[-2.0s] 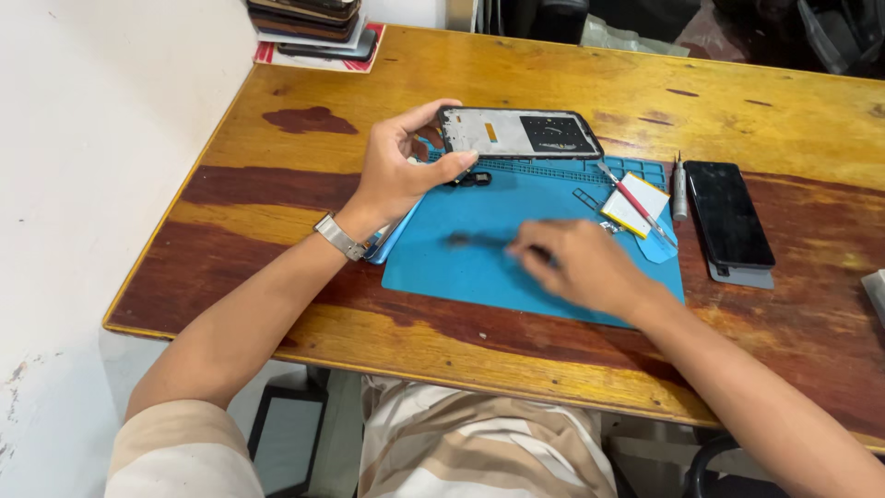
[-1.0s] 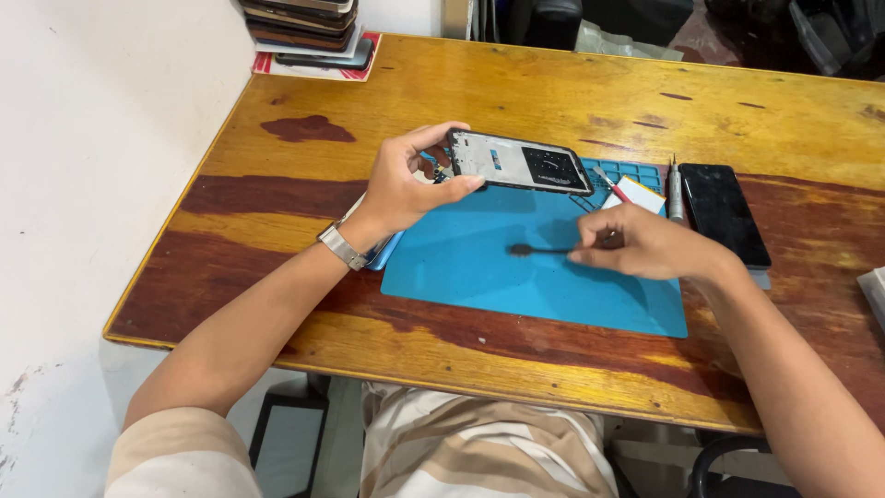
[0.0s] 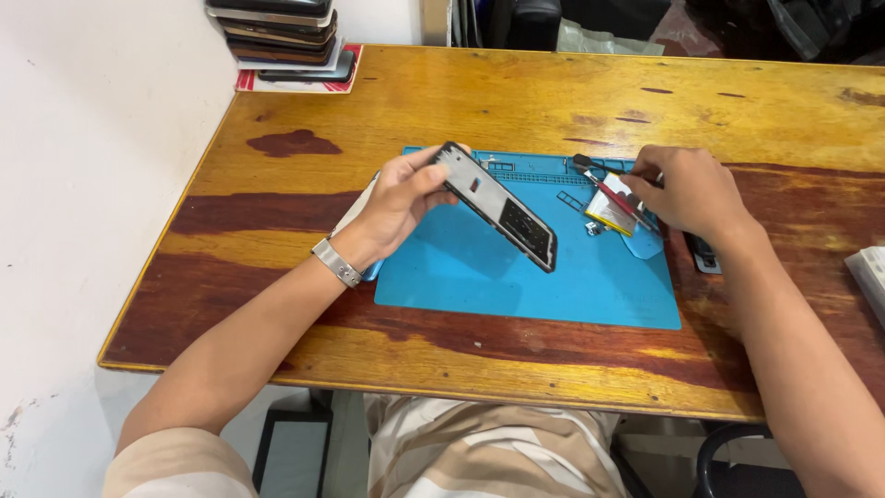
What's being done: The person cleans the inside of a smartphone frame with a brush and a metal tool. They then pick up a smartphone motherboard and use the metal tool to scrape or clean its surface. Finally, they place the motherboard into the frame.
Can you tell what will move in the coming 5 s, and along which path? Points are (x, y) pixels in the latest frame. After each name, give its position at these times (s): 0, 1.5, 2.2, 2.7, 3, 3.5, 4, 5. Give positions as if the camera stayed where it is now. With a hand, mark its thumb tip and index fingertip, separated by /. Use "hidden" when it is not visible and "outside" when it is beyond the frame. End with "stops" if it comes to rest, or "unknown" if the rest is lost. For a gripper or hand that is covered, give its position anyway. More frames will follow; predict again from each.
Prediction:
smartphone frame: (495, 205) (498, 218) (436, 192) (396, 156) (398, 157) (399, 156) (397, 155) (459, 198)
red-handled metal scraping tool: (624, 203) (563, 193) (544, 189) (519, 226) stops
left hand: (441, 169)/(464, 153) (460, 249)/(470, 181) (474, 201)/(487, 179) (462, 182)/(462, 167) (464, 183)/(463, 170) (465, 184)/(463, 168) (464, 185)/(463, 166) (499, 239)/(506, 225)
right hand: (628, 185)/(640, 180) (546, 221)/(542, 197) (547, 208)/(547, 158) (532, 238)/(511, 205) stops

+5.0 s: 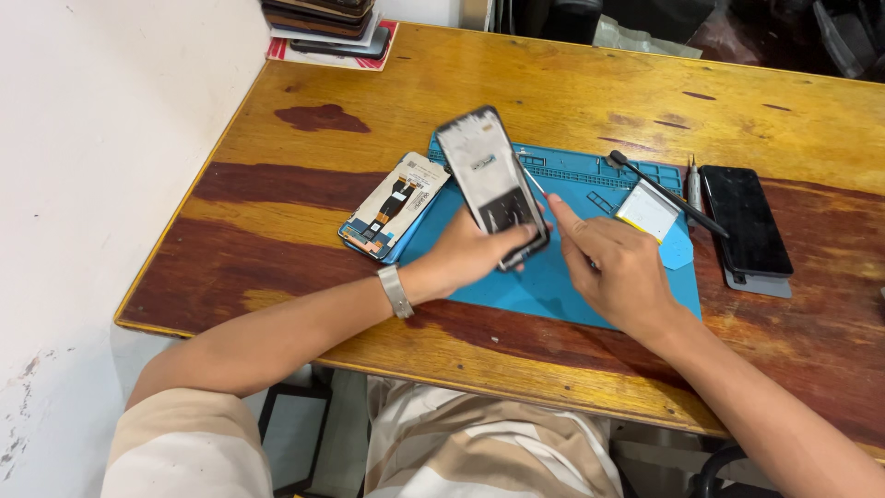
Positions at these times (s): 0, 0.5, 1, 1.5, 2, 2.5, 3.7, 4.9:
smartphone frame: (492, 187) (488, 186) (507, 198) (516, 203) (515, 199) (517, 196) (521, 192) (518, 188)
red-handled metal scraping tool: (559, 216) (555, 219) (567, 214) (573, 204) (586, 203) (582, 196) (586, 192) (588, 190)
left hand: (530, 232)/(538, 218) (529, 231)/(538, 197) (535, 249)/(544, 220) (533, 258)/(548, 230) (536, 254)/(552, 226) (532, 254)/(554, 220) (522, 215)/(553, 212) (515, 204)/(551, 207)
right hand: (566, 235)/(551, 193) (560, 243)/(550, 199) (572, 231)/(566, 193) (582, 226)/(575, 189) (586, 221)/(580, 180) (583, 221)/(578, 179) (589, 217)/(581, 178) (590, 215)/(584, 177)

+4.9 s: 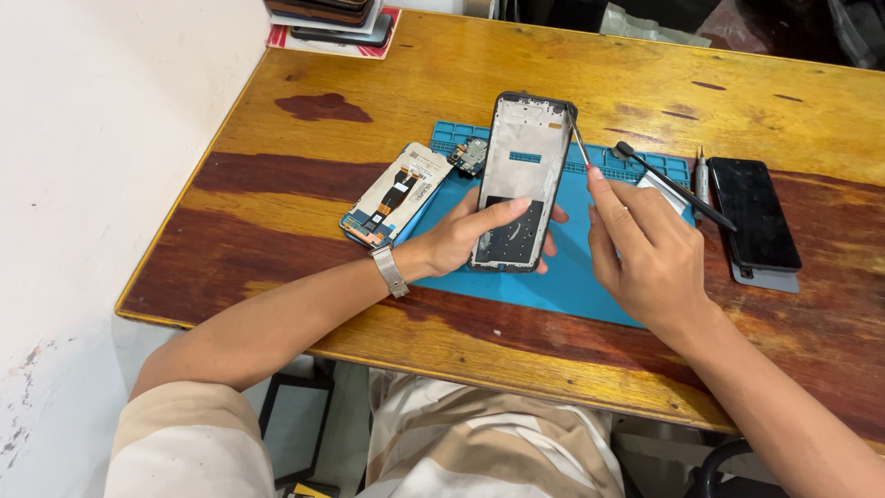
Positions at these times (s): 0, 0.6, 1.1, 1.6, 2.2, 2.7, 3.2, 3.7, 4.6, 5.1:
smartphone frame: (523, 181) (519, 179) (540, 207) (537, 203) (532, 191) (517, 173) (513, 156) (521, 176) (553, 215) (556, 224)
red-handled metal scraping tool: (595, 183) (590, 179) (577, 193) (572, 198) (548, 219) (511, 257) (527, 269) (550, 282) (561, 302) (570, 304)
left hand: (520, 197)/(555, 200) (486, 154)/(561, 202) (502, 177)/(559, 241) (504, 176)/(553, 245) (485, 164)/(552, 214) (469, 150)/(542, 182) (458, 140)/(548, 182) (469, 158)/(552, 216) (514, 190)/(563, 241) (520, 196)/(564, 243)
right hand: (596, 209)/(591, 170) (593, 210)/(587, 174) (586, 230)/(571, 191) (577, 241)/(562, 198) (560, 261)/(543, 214) (532, 300)/(509, 254) (537, 297)/(512, 264) (537, 281)/(508, 244) (542, 312)/(502, 287) (554, 318)/(516, 296)

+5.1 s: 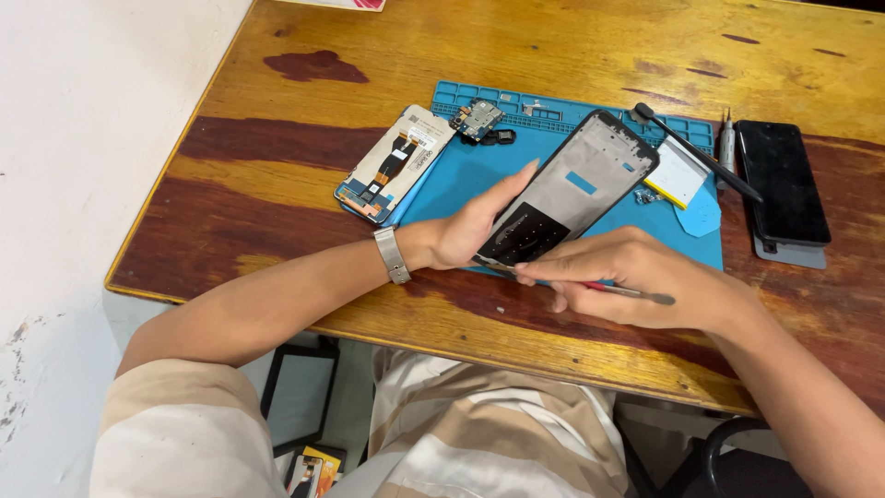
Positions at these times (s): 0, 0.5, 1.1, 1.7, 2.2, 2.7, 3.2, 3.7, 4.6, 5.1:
smartphone frame: (567, 196) (574, 205) (574, 213) (571, 214) (574, 214) (576, 213) (574, 217) (569, 206) (541, 156) (535, 157)
red-handled metal scraping tool: (581, 282) (582, 283) (587, 289) (585, 291) (584, 282) (570, 284) (586, 292) (590, 293) (611, 222) (609, 223)
left hand: (528, 167)/(575, 217) (540, 172)/(592, 219) (545, 178)/(584, 232) (541, 177)/(585, 224) (543, 175)/(579, 235) (540, 177)/(582, 217) (545, 177)/(587, 227) (536, 171)/(577, 221) (544, 207)/(548, 147) (540, 197)/(545, 150)
right hand: (564, 297)/(523, 274) (564, 300)/(523, 279) (564, 308)/(529, 283) (562, 312)/(527, 282) (562, 298)/(523, 274) (547, 290)/(508, 267) (558, 311)/(528, 290) (566, 313)/(531, 285) (591, 228)/(569, 209) (592, 227)/(573, 203)

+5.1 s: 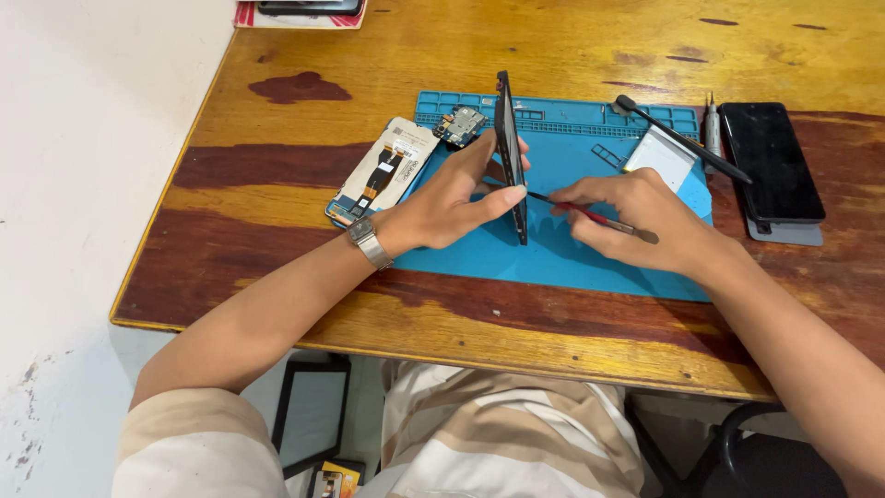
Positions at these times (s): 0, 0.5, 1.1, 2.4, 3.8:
red-handled metal scraping tool: (593, 216) (592, 215) (590, 216) (592, 204) (599, 197)
left hand: (519, 197)/(523, 149) (520, 192)/(523, 148) (518, 188)/(523, 147) (508, 167)/(528, 142) (511, 177)/(533, 178)
right hand: (577, 222)/(557, 199) (577, 221)/(557, 198) (575, 225)/(555, 198) (573, 207)/(553, 179) (576, 195)/(559, 162)

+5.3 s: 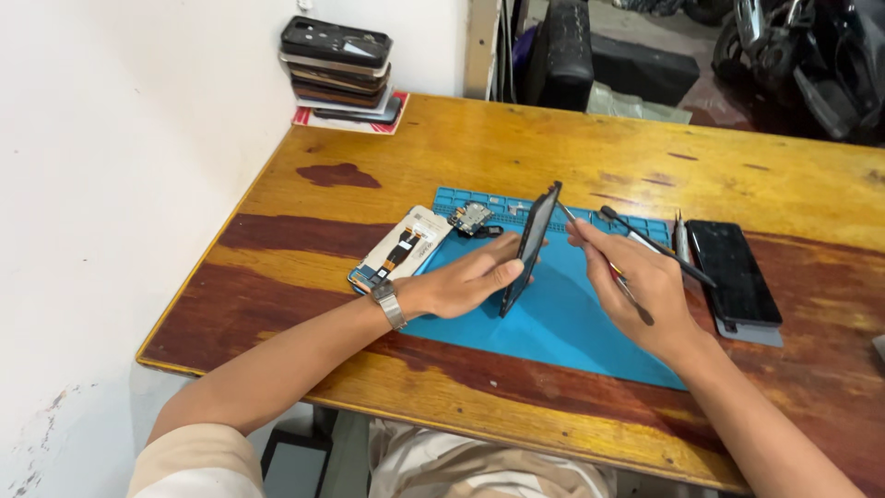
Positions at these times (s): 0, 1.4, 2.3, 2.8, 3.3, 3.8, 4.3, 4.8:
red-handled metal scraping tool: (604, 261) (611, 274) (602, 278) (599, 279) (591, 278) (591, 282) (587, 288) (587, 301)
left hand: (523, 267)/(543, 253) (514, 263)/(540, 249) (515, 258)/(539, 244) (513, 256)/(540, 247) (512, 255)/(536, 248) (512, 250)/(538, 246) stops
right hand: (589, 251)/(580, 218) (589, 268)/(573, 235) (583, 268)/(570, 240) (579, 268)/(566, 240) (574, 271)/(564, 244) (573, 271)/(561, 246) (568, 282)/(553, 261) (561, 292)/(547, 278)

